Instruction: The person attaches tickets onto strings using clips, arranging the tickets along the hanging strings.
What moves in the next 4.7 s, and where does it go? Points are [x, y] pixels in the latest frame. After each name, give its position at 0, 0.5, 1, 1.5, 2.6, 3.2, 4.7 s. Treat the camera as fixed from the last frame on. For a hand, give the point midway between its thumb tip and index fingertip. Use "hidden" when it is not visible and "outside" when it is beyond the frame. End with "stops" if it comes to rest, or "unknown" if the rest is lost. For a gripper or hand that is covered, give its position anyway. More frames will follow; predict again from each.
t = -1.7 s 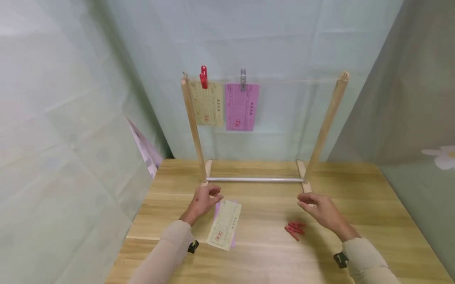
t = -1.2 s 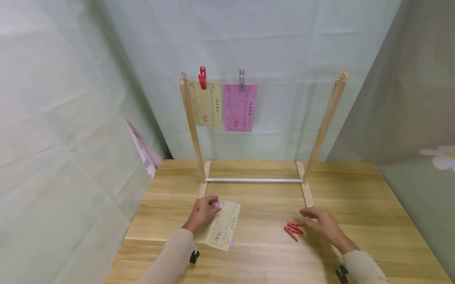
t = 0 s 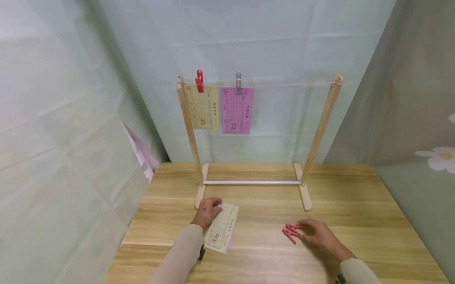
yellow paper ticket: [222, 228] [223, 227] [225, 226] [227, 227] [230, 209] [235, 195] [259, 151]
red plastic clip: [293, 229] [295, 226] [300, 221] [303, 213] [309, 195] [312, 183] [318, 141]
left hand: [214, 206] [216, 206] [216, 206] [217, 207] [215, 189] [219, 174] [239, 137]
right hand: [291, 231] [294, 228] [299, 220] [301, 211] [307, 190] [311, 177] [311, 134]

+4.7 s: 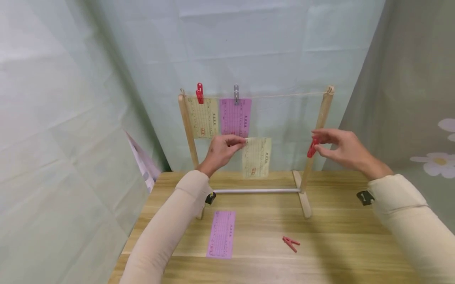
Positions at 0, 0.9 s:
yellow paper ticket: [257, 157] [264, 134]
red plastic clip: [313, 148] [304, 122]
left hand: [238, 144] [246, 120]
right hand: [306, 141] [298, 115]

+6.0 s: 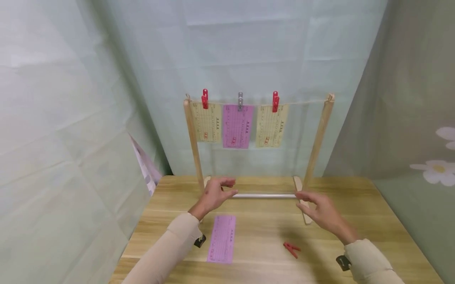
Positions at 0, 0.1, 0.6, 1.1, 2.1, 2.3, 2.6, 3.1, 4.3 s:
left hand: [229, 186] [227, 190] [216, 204] [210, 215] [208, 223] [209, 222] [209, 220] [209, 219] [212, 217]
right hand: [289, 201] [290, 204] [293, 217] [296, 225] [291, 244] [291, 246] [290, 249] [288, 250] [292, 246]

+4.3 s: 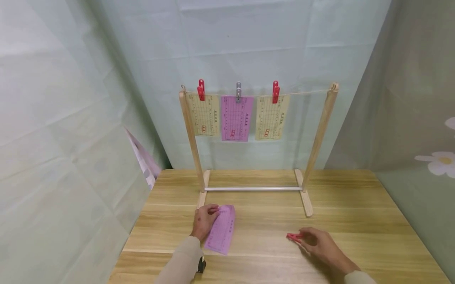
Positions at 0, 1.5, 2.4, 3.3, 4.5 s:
purple paper ticket: [221, 229] [234, 213] [243, 192] [263, 168] [285, 145]
red plastic clip: [294, 237] [306, 211] [318, 191] [326, 167] [332, 131]
left hand: [211, 211] [220, 199] [230, 180] [243, 159] [266, 135]
right hand: [292, 240] [306, 211] [319, 192] [326, 165] [328, 126]

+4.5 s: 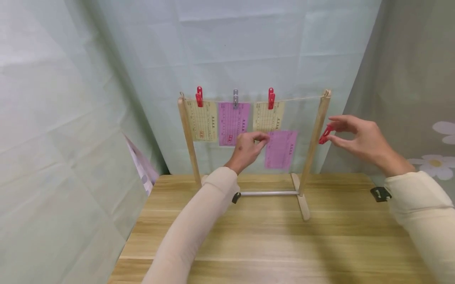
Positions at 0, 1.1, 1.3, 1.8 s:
purple paper ticket: [281, 149] [296, 125] [298, 124] [302, 123]
red plastic clip: [326, 135] [322, 102] [319, 98] [314, 92]
left hand: [262, 139] [278, 114] [280, 112] [285, 109]
right hand: [322, 130] [317, 98] [314, 94] [311, 85]

